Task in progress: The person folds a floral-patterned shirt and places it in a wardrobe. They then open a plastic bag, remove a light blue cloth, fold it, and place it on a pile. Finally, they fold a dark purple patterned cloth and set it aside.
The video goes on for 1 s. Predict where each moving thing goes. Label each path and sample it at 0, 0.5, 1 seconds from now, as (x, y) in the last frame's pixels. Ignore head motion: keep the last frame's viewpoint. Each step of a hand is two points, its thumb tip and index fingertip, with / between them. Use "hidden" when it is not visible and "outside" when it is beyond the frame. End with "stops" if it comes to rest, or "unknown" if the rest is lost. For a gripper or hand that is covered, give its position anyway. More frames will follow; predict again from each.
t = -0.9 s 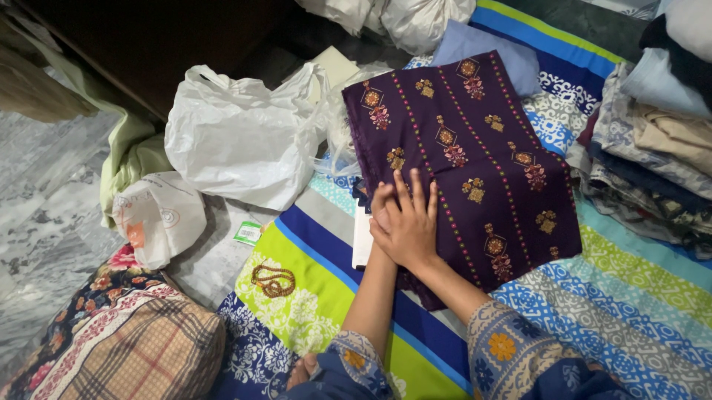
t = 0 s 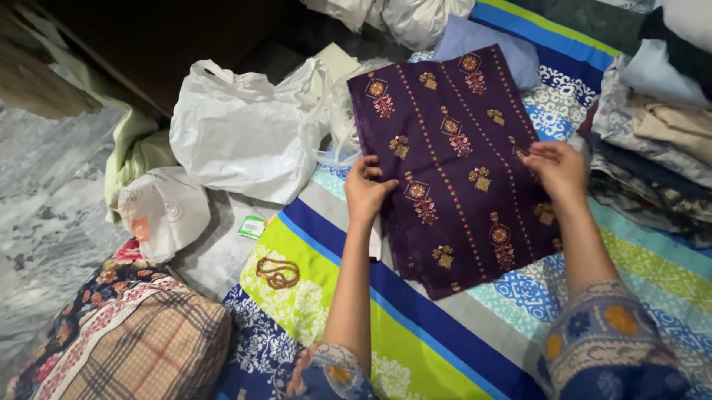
dark purple patterned cloth: (454, 169) (462, 166) (471, 159)
left hand: (399, 181)/(384, 158) (391, 157)/(384, 143) (465, 210)/(457, 184)
right hand: (527, 159)/(533, 145) (532, 195)/(561, 190) (570, 153)/(556, 160)

